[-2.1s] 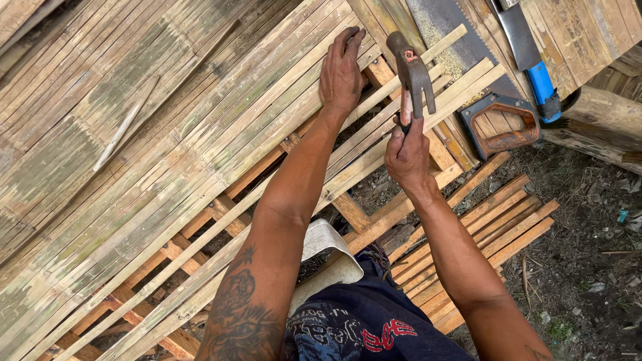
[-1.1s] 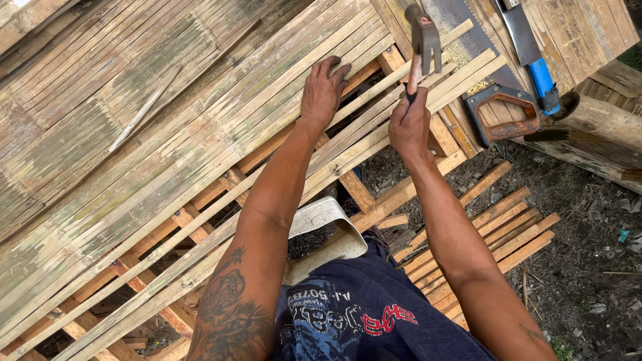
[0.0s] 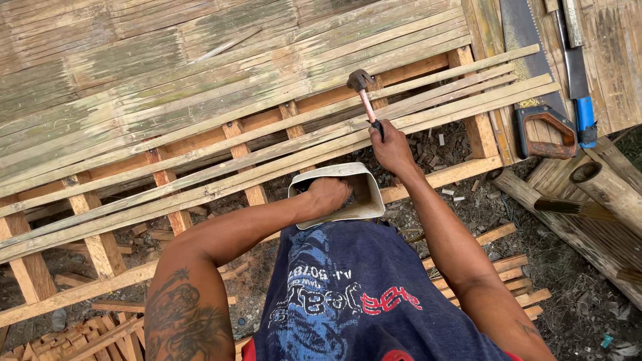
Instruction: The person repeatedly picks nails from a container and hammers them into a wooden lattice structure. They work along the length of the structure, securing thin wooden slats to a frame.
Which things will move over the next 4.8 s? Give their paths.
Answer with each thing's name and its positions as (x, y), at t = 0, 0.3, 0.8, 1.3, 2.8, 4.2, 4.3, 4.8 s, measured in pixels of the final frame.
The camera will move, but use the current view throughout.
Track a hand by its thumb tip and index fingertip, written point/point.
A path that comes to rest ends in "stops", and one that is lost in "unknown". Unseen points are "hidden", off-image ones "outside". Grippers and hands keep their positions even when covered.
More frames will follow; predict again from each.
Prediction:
claw hammer with pink and black handle: (367, 104) (377, 100) (381, 76) (377, 90) (385, 78) (332, 115) (332, 114) (321, 113)
left hand: (342, 194)/(342, 192) (346, 196)/(348, 196) (346, 72)/(347, 66) (354, 80)/(353, 74) (341, 78)/(348, 51) (333, 199)/(338, 195) (334, 188)/(340, 182) (261, 107)/(260, 102)
right hand: (373, 126)/(376, 134) (380, 124)/(382, 131) (384, 106)/(384, 101) (384, 118)/(384, 114) (391, 111)/(393, 116) (345, 138)/(351, 140) (344, 136)/(350, 139) (336, 134)/(340, 133)

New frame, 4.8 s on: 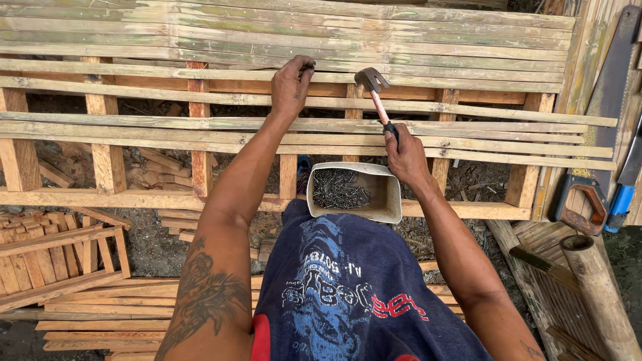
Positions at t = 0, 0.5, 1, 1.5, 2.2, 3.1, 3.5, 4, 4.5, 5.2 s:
claw hammer with pink and black handle: (378, 102) (392, 90) (377, 87) (385, 83) (382, 89) (350, 110) (339, 98) (327, 92) (338, 89) (334, 94)
long greenish bamboo slat: (276, 75) (276, 75) (276, 75) (276, 75) (276, 75) (276, 75) (276, 75) (276, 75) (278, 77) (288, 82)
left hand: (313, 69)/(313, 63) (353, 83)/(354, 79) (344, 87)/(351, 63) (336, 84)/(337, 55) (360, 186)/(365, 184) (356, 197)/(358, 195) (299, 82)/(295, 76) (305, 85)/(300, 80) (267, 73)/(258, 86) (243, 55)/(256, 72)
right hand: (386, 130)/(388, 131) (397, 122)/(398, 117) (391, 126)/(396, 129) (390, 114)/(395, 110) (389, 120)/(397, 121) (363, 136)/(372, 137) (351, 127)/(360, 127) (343, 118)/(352, 117) (354, 118)/(361, 118) (357, 107)/(359, 104)

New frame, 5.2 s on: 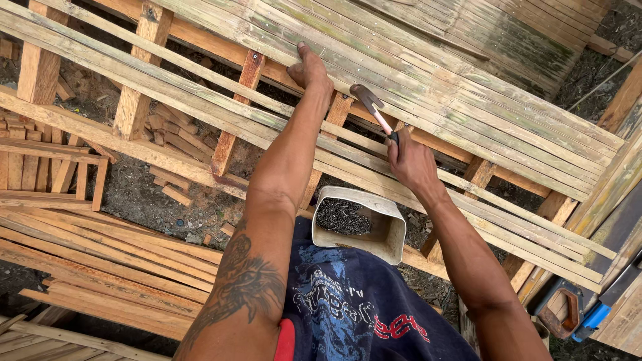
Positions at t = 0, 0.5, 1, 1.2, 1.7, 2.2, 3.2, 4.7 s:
claw hammer with pink and black handle: (380, 118) (399, 83) (380, 104) (396, 102) (340, 133) (316, 109) (285, 67) (283, 61)
long greenish bamboo slat: (331, 81) (335, 77) (339, 76) (337, 70) stops
left hand: (300, 38)/(304, 58) (299, 36)/(306, 53) (299, 34)/(302, 53) (319, 57)/(314, 63) (328, 212)/(325, 210) (300, 206)/(303, 204) (249, 43)/(246, 37) (250, 60)/(257, 48)
right hand: (398, 140)/(399, 137) (399, 113)/(400, 111) (392, 118)/(396, 118) (396, 132)/(403, 136) (350, 161)/(360, 165) (320, 137)/(331, 142) (292, 103)/(300, 105) (296, 91)/(310, 94)

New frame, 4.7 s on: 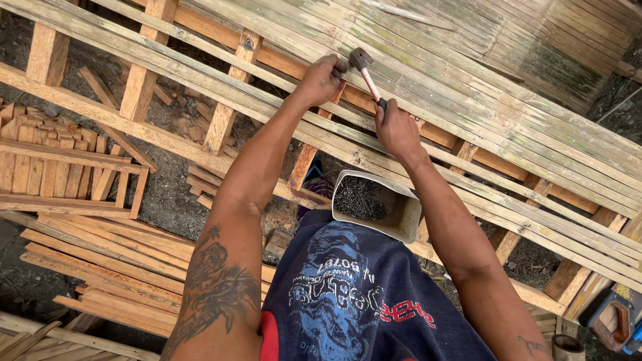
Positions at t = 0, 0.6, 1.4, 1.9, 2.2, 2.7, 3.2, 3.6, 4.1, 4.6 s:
claw hammer with pink and black handle: (370, 82) (370, 116) (314, 58) outside (258, 0) outside outside outside (252, 17) (408, 98)
long greenish bamboo slat: (391, 100) (391, 100) (391, 100) (391, 100) (391, 100) (371, 91) (368, 84) (365, 87) (366, 86) (390, 82)
left hand: (336, 79)/(345, 68) (359, 202)/(354, 200) (275, 42)/(274, 29) (239, 3)/outside (237, 3)/outside outside/(206, 3) outside/(200, 6) outside/(199, 14) outside/(200, 10) (370, 65)/(375, 62)
right hand: (380, 109)/(390, 113) (378, 138)/(387, 143) (324, 85)/(332, 91) (271, 24)/(278, 25) (266, 21)/(275, 26) (294, 17)/(295, 32) (285, 21)/(290, 31) (265, 32)/(269, 31) (274, 34)/(280, 37) (404, 127)/(411, 127)

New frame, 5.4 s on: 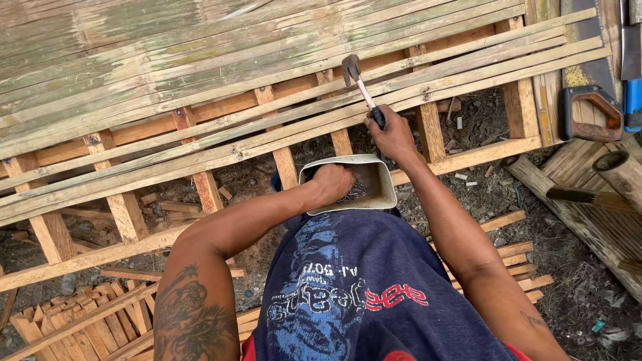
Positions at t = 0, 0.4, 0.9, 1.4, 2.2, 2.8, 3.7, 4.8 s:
claw hammer with pink and black handle: (363, 90) (402, 81) (417, 70) (423, 55) (389, 31) (470, 27) (509, 49) (503, 45)
long pale bamboo slat: (291, 132) (291, 132) (297, 125) (299, 115) (277, 90) (306, 85) (302, 76) (312, 69)
left hand: (349, 182)/(344, 182) (386, 180)/(394, 175) (378, 106)/(376, 101) (378, 86)/(376, 81) (343, 67)/(343, 62) (406, 64)/(408, 58) (448, 55)/(452, 51) (468, 39)/(474, 31)
right hand: (368, 121)/(374, 118) (411, 111)/(413, 109) (433, 95)/(441, 77) (435, 83)/(443, 64) (403, 57)/(408, 46) (462, 61)/(473, 53) (485, 65)/(490, 71) (492, 73)/(487, 82)

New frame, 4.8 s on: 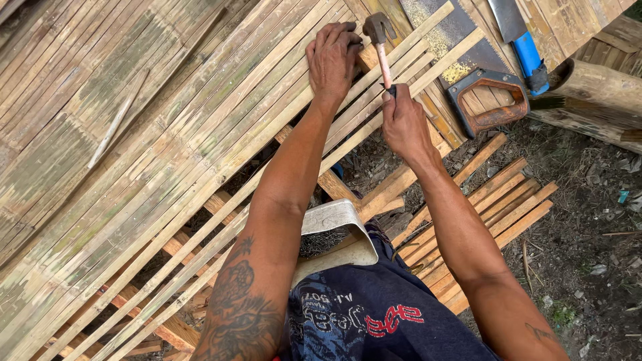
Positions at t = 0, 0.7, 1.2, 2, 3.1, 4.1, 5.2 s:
claw hammer with pink and black handle: (383, 60) (424, 46) (357, 88) (332, 133) (330, 118) (321, 96) (332, 110)
long pale bamboo slat: (211, 187) (212, 188) (206, 203) stops
left hand: (353, 46)/(355, 33) (316, 92)/(332, 59) (340, 178)/(349, 174) (347, 226)/(356, 212) (292, 108)/(290, 103) (280, 109)/(275, 73) (344, 208)/(348, 200)
right hand: (386, 100)/(388, 106) (411, 92)/(409, 95) (368, 115)/(373, 117) (347, 153)/(353, 151) (347, 141)/(352, 143) (346, 130)/(351, 132) (349, 131)/(359, 127)

